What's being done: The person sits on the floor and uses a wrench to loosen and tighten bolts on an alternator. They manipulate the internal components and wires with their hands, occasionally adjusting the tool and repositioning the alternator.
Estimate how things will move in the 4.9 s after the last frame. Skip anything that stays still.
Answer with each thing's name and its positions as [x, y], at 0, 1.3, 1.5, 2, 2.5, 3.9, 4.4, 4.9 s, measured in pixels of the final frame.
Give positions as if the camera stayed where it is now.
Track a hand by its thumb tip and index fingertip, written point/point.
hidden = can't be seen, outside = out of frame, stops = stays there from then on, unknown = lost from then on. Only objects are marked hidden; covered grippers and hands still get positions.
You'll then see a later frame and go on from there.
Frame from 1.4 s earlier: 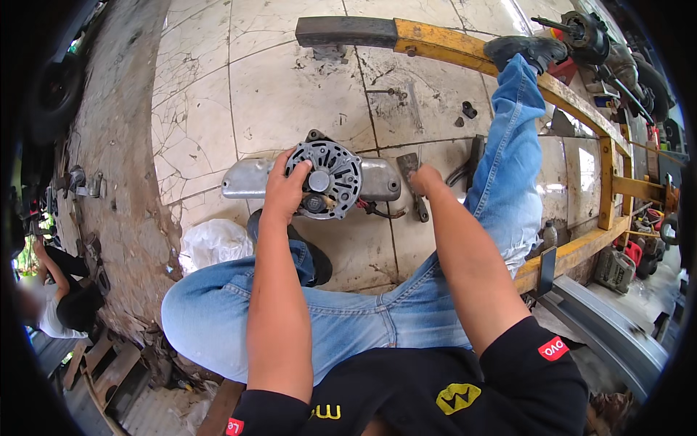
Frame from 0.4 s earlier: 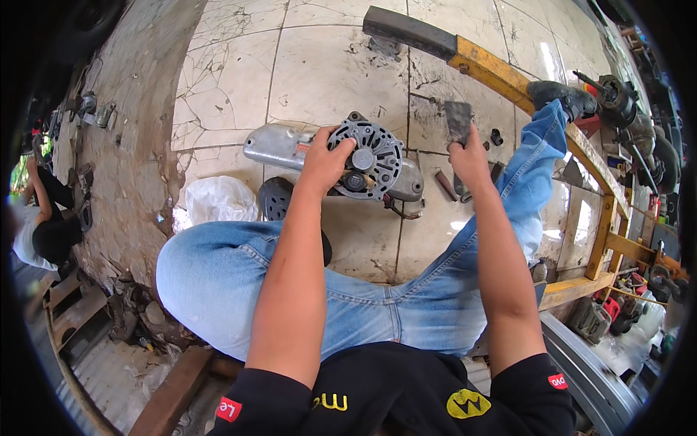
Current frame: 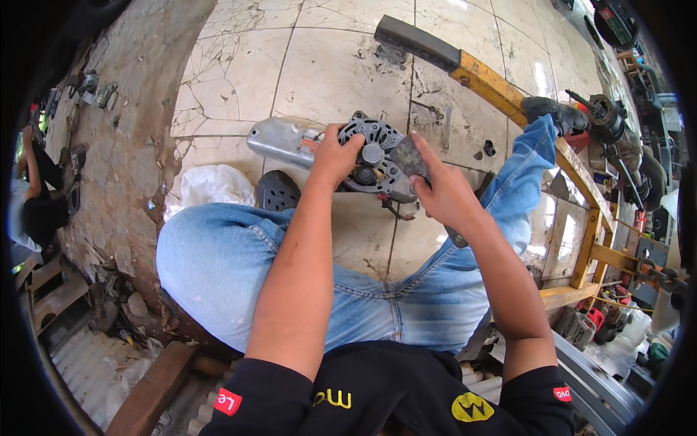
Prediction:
flat metal scraper: [424, 181] [418, 176] [415, 175] [413, 176] [416, 178] [417, 184] [409, 185] [405, 185]
right hand: [416, 181]/[417, 133] [415, 178]/[410, 133] [415, 181]/[410, 134] [414, 180]/[406, 135] [415, 183]/[409, 139] [418, 190]/[411, 165] [418, 197]/[401, 169] [410, 194]/[398, 169]

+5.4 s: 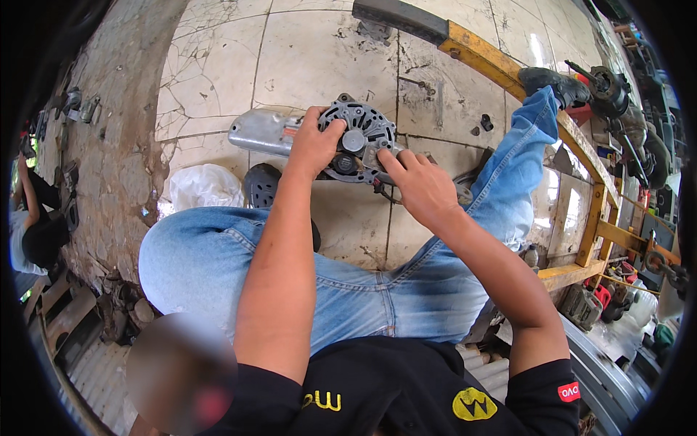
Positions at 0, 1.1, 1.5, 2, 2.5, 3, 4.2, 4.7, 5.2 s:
silver alternator: [355, 141] [355, 140] [354, 142] [354, 140] [354, 139] [355, 139] [347, 141] [340, 141] [335, 143]
flat metal scraper: [394, 170] [394, 170] [393, 173] [394, 171] [395, 171] [397, 171] [399, 179] [398, 166] [380, 167]
left hand: [342, 121]/[329, 115] [342, 122]/[330, 115] [341, 123]/[330, 115] [340, 121]/[330, 113] [340, 121]/[330, 113] [341, 121]/[332, 113] [332, 122]/[320, 115] [330, 115]/[318, 114] [326, 116]/[316, 114]
right hand: [392, 180]/[385, 155] [390, 179]/[384, 155] [396, 185]/[383, 155] [395, 181]/[384, 154] [403, 185]/[385, 155] [399, 182]/[385, 153] [391, 171]/[398, 150] [395, 174]/[395, 157] [386, 183]/[384, 169]

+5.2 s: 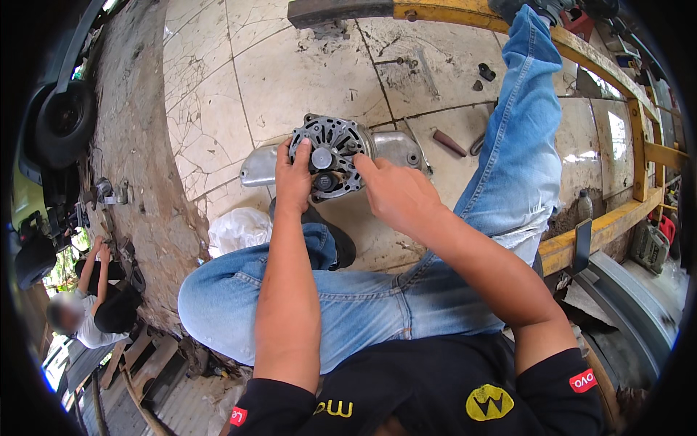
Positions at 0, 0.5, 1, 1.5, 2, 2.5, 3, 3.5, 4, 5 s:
flat metal scraper: [365, 170] [350, 166] [350, 166] [351, 168] [355, 170] [351, 169] [356, 173] [354, 170] [351, 164] [357, 163]
left hand: [305, 138]/[302, 136] [305, 139]/[302, 135] [307, 139]/[302, 135] [307, 140]/[303, 135] [308, 139]/[306, 136] [312, 137]/[304, 134] [317, 139]/[308, 135] [315, 137]/[307, 135] [319, 137]/[308, 135] [316, 132]/[307, 128]
right hand: [376, 185]/[370, 171] [374, 188]/[367, 172] [371, 193]/[366, 175] [378, 189]/[368, 167] [373, 194]/[370, 179] [362, 192]/[365, 179] [357, 189]/[361, 178] [355, 187]/[362, 174] [352, 186]/[360, 171] [361, 186]/[368, 173]

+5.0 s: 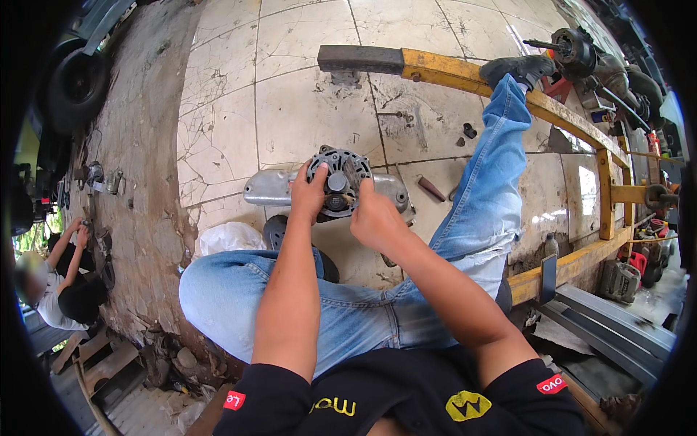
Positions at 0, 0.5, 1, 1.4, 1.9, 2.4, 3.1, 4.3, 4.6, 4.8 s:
flat metal scraper: [358, 190] [355, 196] [353, 195] [352, 194] [362, 182] [370, 173] [389, 166] [422, 208] [427, 214] [427, 214]
thin steel punch rod: [404, 186] [404, 186] [404, 186] [404, 186] [404, 186] hidden hidden [405, 190] [408, 187] [412, 170]
left hand: [325, 160]/[314, 157] [322, 161]/[313, 158] [320, 161]/[312, 159] [320, 161]/[311, 159] [321, 162]/[315, 159] [313, 149]/[319, 158] [316, 151]/[321, 159] [325, 156]/[318, 158] stops
right hand: [359, 210]/[367, 199] [359, 218]/[362, 204] [355, 219]/[358, 206] [353, 220]/[356, 206] [362, 205]/[367, 192] [375, 196]/[375, 183] [381, 176]/[391, 171] [405, 191]/[410, 190] [407, 186]/[411, 183] [405, 165]/[411, 163]

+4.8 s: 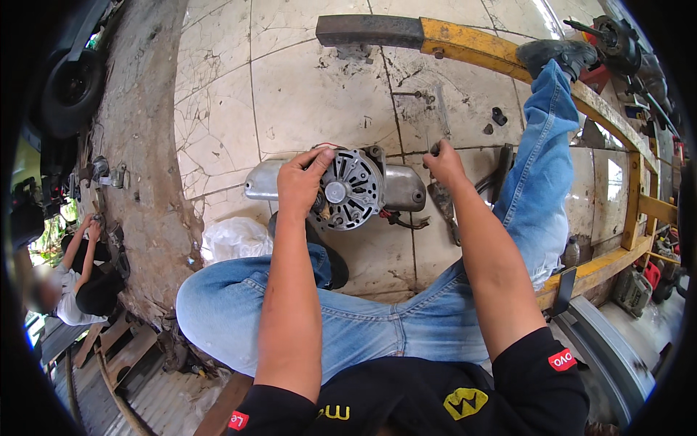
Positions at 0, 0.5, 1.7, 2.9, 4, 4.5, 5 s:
silver alternator: [345, 189] [345, 180] [353, 181] [357, 183] stops
thin steel punch rod: [432, 163] [424, 159] [407, 206] [415, 198] [410, 140] [384, 158] [413, 127]
left hand: [331, 151]/[328, 151] [324, 149]/[321, 147] [340, 150]/[333, 146] [344, 152]/[337, 147] stops
right hand: [425, 156]/[431, 152] [399, 155]/[390, 162] [388, 197]/[384, 191] [403, 191]/[398, 183] [401, 130]/[402, 138] [387, 132]/[394, 146] [406, 111]/[411, 127]

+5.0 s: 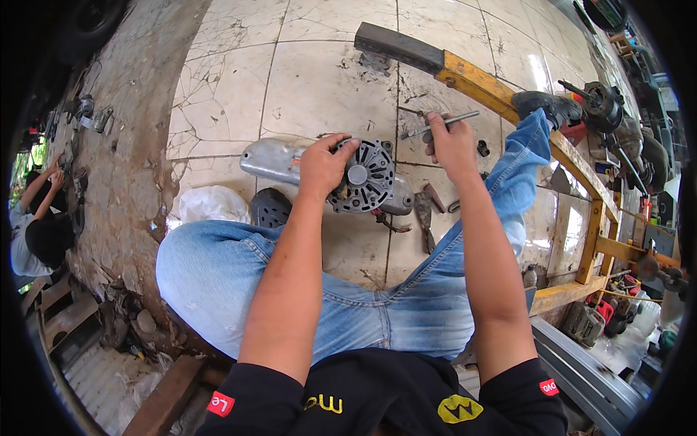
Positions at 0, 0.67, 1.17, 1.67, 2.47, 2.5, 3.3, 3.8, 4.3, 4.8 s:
thin steel punch rod: [440, 124] [462, 124] [407, 232] stops
folded brown sandpaper: [435, 197] [435, 197] [435, 197] [429, 199] [424, 200] [424, 201] [428, 161] [409, 189] [378, 179] [375, 181]
left hand: [357, 142]/[346, 138] [357, 144]/[347, 140] [368, 149]/[361, 135] [352, 135]/[337, 130] [351, 139]/[334, 137] [351, 140]/[334, 138] [351, 135]/[334, 132] [358, 135]/[340, 131] [358, 136]/[338, 132] [363, 139]/[344, 132]
right hand: [423, 117]/[421, 132] [448, 112]/[441, 132] [413, 160]/[414, 160] [375, 163]/[379, 148] [433, 200]/[434, 192] [433, 201]/[435, 194] [429, 150]/[413, 153] [406, 173]/[400, 174] [376, 181]/[376, 176] [375, 185]/[373, 179]

